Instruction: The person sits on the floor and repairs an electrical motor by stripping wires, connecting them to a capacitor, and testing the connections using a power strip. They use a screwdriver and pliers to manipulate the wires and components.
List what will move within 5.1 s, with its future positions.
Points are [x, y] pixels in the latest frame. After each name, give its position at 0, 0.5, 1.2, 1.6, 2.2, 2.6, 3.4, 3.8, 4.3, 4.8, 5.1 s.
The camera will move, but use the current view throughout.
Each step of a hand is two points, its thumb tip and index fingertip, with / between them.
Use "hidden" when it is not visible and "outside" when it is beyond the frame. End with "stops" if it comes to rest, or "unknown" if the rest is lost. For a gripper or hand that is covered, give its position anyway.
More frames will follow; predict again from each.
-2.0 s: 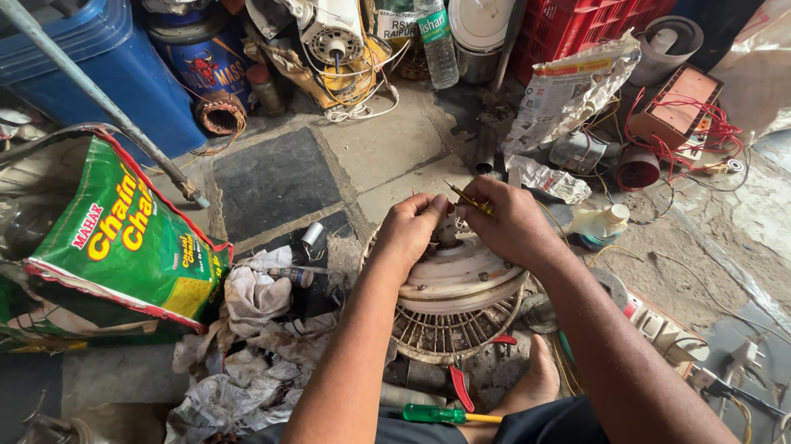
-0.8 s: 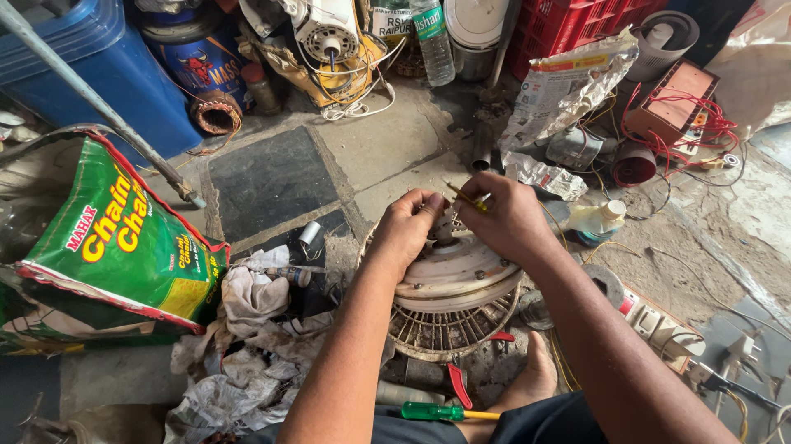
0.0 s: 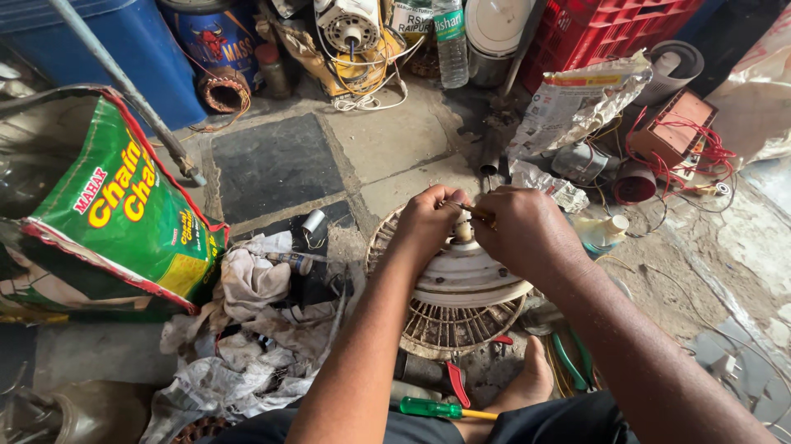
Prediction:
cream ceiling fan motor: [467, 269] [467, 269] [470, 269] [469, 269] [489, 290] [492, 291] [486, 286] [481, 285] stops
small yellow screwdriver: [478, 213] [474, 214] [472, 217] [471, 219] [575, 271] [534, 318] [534, 309] [521, 300] [516, 306] [514, 296] [523, 303]
left hand: [463, 195]/[467, 207] [467, 193]/[468, 205] [468, 194]/[464, 201] [469, 196]/[466, 203] [495, 242]/[491, 238] [503, 259]/[495, 239] [489, 276]/[480, 245] [489, 279]/[479, 250] stops
right hand: [475, 226]/[480, 215] [470, 226]/[480, 219] [471, 225]/[484, 227] [475, 229]/[479, 212] [568, 297]/[570, 262] [529, 331]/[529, 304] [531, 312]/[528, 295] [525, 301]/[520, 305] [512, 309]/[512, 297] [519, 305]/[518, 292] [515, 310]/[525, 292]

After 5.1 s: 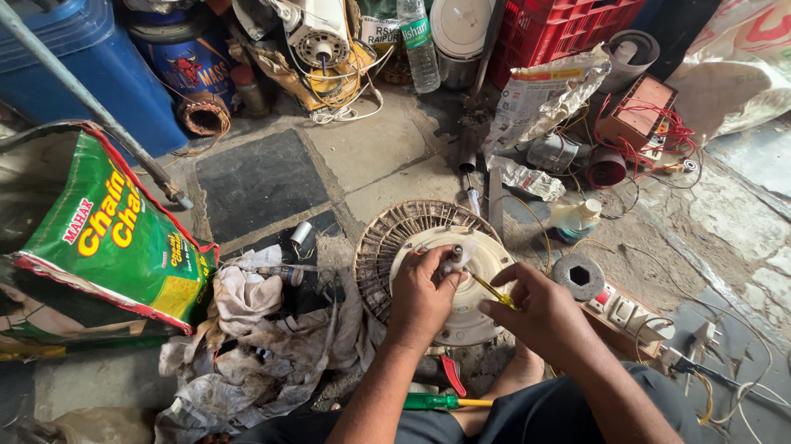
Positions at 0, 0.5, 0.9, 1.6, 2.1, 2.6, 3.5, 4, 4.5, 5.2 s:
small yellow screwdriver: [497, 294] [493, 291] [497, 288] [518, 271] [490, 261] [493, 259] [514, 294] [514, 294] [503, 298] [489, 277]
left hand: [462, 274]/[447, 247] [459, 274]/[445, 247] [459, 277]/[445, 241] [411, 317]/[386, 292] [397, 300]/[377, 267] [417, 295]/[406, 257] [461, 264]/[442, 239] [460, 265]/[440, 228] [459, 269]/[453, 244] [465, 265]/[456, 242]
right hand: [489, 300]/[498, 282] [486, 298]/[493, 287] [498, 298]/[506, 286] [494, 268]/[513, 245] [463, 273]/[467, 248] [472, 266]/[471, 242] [507, 305]/[506, 279] [506, 300]/[499, 273] [495, 280]/[487, 282] [497, 281]/[488, 292]

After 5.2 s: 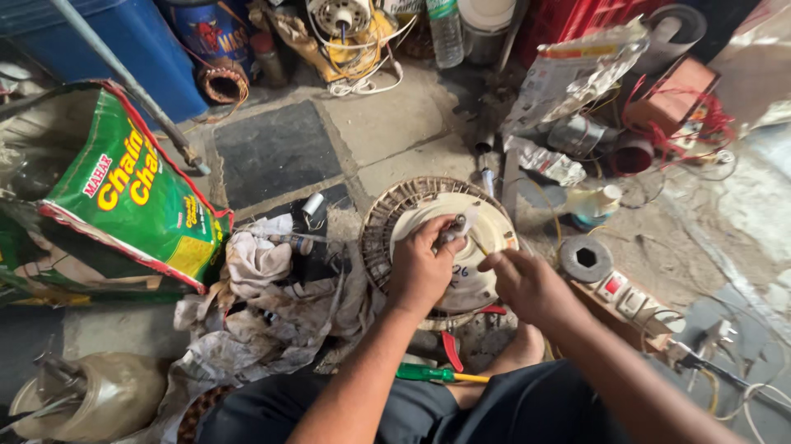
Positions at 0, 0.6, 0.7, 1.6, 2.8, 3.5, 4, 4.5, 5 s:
small yellow screwdriver: [487, 255] [522, 276] [525, 288] hidden [468, 346] stops
silver cylindrical capacitor with wires: [313, 203] [313, 203] [313, 203] [307, 201] hidden [555, 346] [588, 326] [618, 310] [601, 319]
white plug-in charger: [669, 321] [669, 321] [669, 321] [669, 321] [686, 314] [677, 315] [713, 401] [732, 378] [732, 378]
left hand: [462, 241]/[454, 219] [403, 230]/[403, 232] [352, 231]/[358, 232] [305, 225]/[305, 224] [610, 336]/[594, 331] [582, 346]/[578, 332] [601, 330]/[591, 324] [659, 290]/[652, 292] [622, 279]/[615, 286]
right hand: [494, 260]/[485, 270] [505, 279]/[509, 265] [510, 295]/[509, 281] [460, 361]/[449, 341] [680, 330]/[708, 291] [672, 323]/[685, 303] [725, 406]/[716, 363] [662, 306]/[654, 306] [658, 313]/[652, 313]

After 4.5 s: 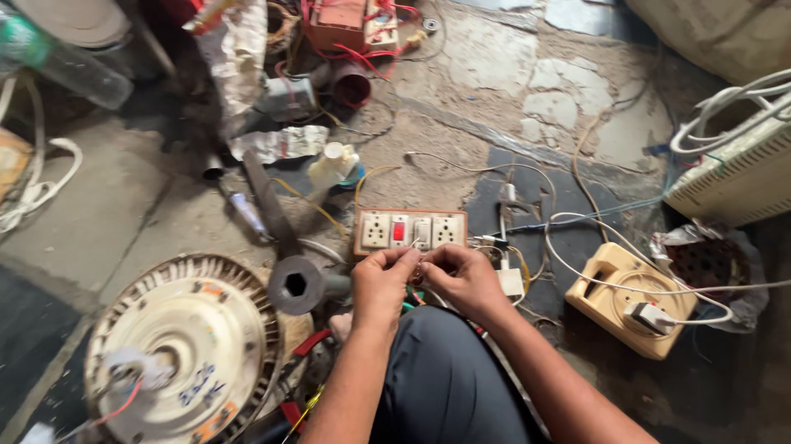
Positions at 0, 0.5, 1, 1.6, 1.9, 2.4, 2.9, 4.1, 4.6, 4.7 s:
silver cylindrical capacitor with wires: [418, 270] [420, 273] [436, 263] [454, 259] stops
left hand: [415, 250]/[416, 251] [398, 246]/[399, 254] [425, 240]/[420, 244] [442, 240]/[438, 244] stops
right hand: [422, 265]/[422, 264] [440, 258]/[439, 259] [449, 255]/[447, 254] [469, 253]/[467, 252] [470, 251]/[470, 248] [467, 254]/[466, 251] [471, 254]/[469, 252] [472, 251]/[472, 249] [466, 253]/[466, 251] [465, 255]/[465, 253]

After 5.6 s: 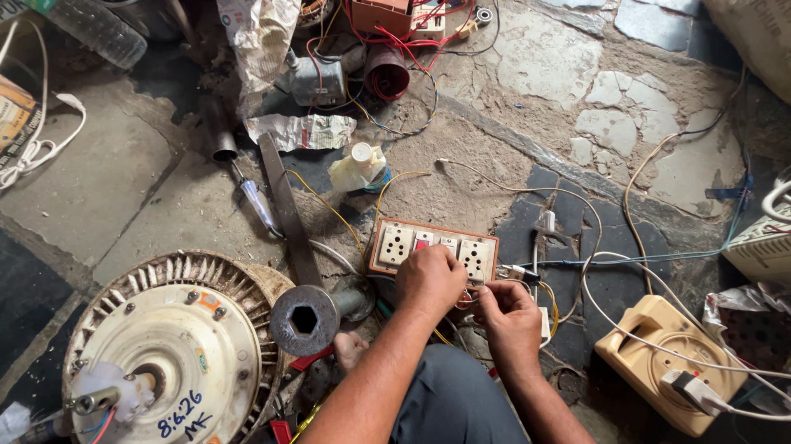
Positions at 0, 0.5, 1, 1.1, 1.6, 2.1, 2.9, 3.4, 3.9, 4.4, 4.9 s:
silver cylindrical capacitor with wires: [466, 300] [466, 300] [469, 301] [469, 299] [469, 298] [470, 298] [473, 298] [475, 301] [455, 399] outside outside
left hand: [458, 269]/[456, 273] [459, 268]/[453, 273] [457, 267]/[455, 272] [457, 267]/[454, 271] [460, 268]/[454, 270] [457, 269]/[454, 272] [463, 269]/[457, 272] [465, 264]/[459, 267] [425, 387]/[418, 376] outside outside
right hand: [485, 291]/[485, 289] [483, 290]/[483, 287] [486, 287]/[486, 286] [486, 287]/[486, 285] [487, 289]/[485, 284] [486, 286]/[486, 285] [488, 290]/[488, 285] [489, 289]/[489, 284] [466, 363]/[468, 347] outside outside

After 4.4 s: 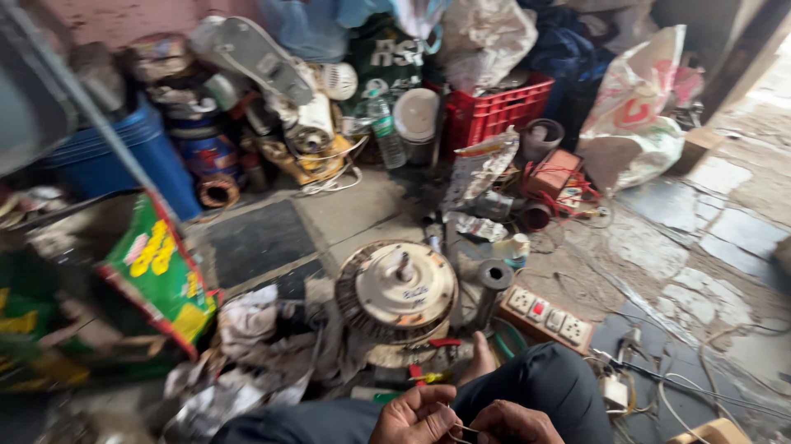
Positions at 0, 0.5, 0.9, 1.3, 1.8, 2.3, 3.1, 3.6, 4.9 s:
cream ceiling fan motor: [403, 284] [403, 284] [403, 284] [403, 284] [398, 288] [391, 283] [385, 283] [380, 279] [373, 274]
silver cylindrical capacitor with wires: [525, 392] outside [433, 406] [411, 333] [422, 315] [391, 275] [381, 277] [376, 267] [370, 264]
left hand: [446, 408]/[450, 396] [378, 417]/[389, 404] [435, 425]/[434, 399] [405, 339]/[397, 319] [372, 264]/[381, 245] [369, 269]/[373, 257] [372, 277]/[376, 257] [376, 274]/[374, 260] [386, 285]/[382, 270]
right hand: [477, 434]/[483, 434] [462, 437]/[458, 426] [440, 358]/[434, 342] [434, 323]/[432, 323] [438, 326]/[433, 317] [394, 288]/[402, 275] [383, 291]/[392, 279] [388, 287]/[394, 281] [410, 278]/[411, 273]

